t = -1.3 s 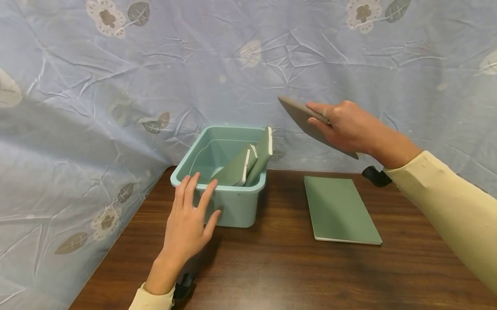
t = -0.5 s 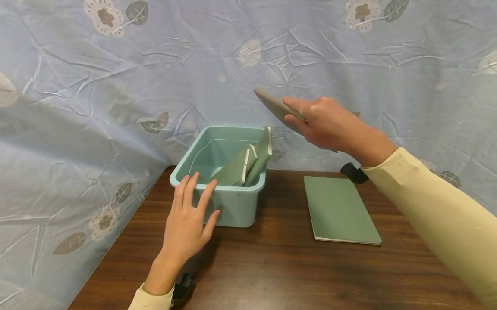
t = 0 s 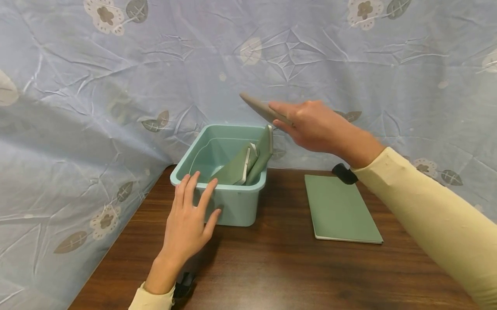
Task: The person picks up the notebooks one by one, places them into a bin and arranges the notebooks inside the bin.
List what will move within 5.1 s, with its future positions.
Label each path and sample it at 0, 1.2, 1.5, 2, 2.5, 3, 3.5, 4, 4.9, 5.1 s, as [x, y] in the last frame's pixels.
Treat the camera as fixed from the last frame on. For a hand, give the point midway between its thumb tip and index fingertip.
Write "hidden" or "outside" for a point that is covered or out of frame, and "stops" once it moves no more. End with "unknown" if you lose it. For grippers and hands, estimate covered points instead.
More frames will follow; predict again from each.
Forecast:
brown notebook: [273, 117] [271, 133] [271, 134] [273, 134] [270, 135] [243, 159] [231, 166] stops
right hand: [264, 119] [262, 146] [265, 148] [265, 150] [264, 151] [262, 145] [270, 144] [284, 139] [298, 141] [301, 143]

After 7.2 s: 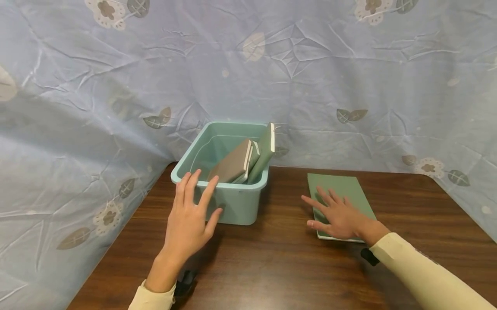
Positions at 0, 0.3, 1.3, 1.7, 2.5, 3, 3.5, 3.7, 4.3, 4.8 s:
large green notebook: [344, 204] [344, 204] [344, 204] [344, 204] [344, 204] [345, 206] [344, 205] [344, 205] [345, 198] [342, 185]
right hand: [296, 206] [296, 215] [299, 220] [301, 220] [304, 225] [307, 231] [307, 223] [309, 220] [314, 209] [320, 196]

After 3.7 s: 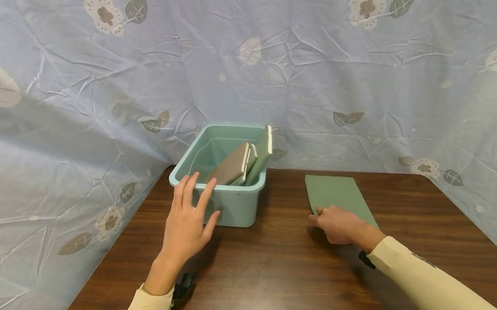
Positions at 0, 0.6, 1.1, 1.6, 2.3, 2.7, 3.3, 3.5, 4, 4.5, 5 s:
large green notebook: [341, 205] [341, 198] [338, 186] [338, 173] [342, 170] [341, 161] [342, 139] [343, 135] [345, 126] [343, 115] [339, 118]
right hand: [307, 220] [312, 210] [318, 197] [328, 177] [334, 167] [334, 158] [340, 128] [341, 123] [345, 114] [343, 99] [338, 102]

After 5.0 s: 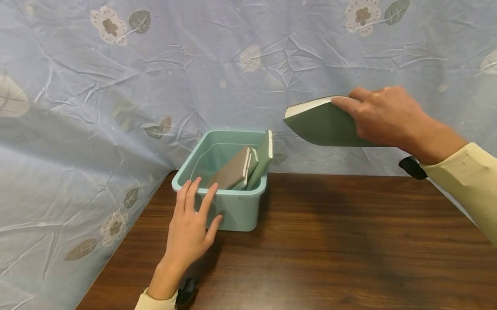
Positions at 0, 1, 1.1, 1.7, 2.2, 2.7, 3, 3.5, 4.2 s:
large green notebook: [336, 122] [292, 108] [285, 108] [258, 123] [260, 132] [263, 136] [263, 136] [237, 162] [237, 162]
right hand: [335, 107] [296, 97] [289, 97] [260, 116] [257, 131] [258, 137] [259, 138] [270, 128] [271, 140]

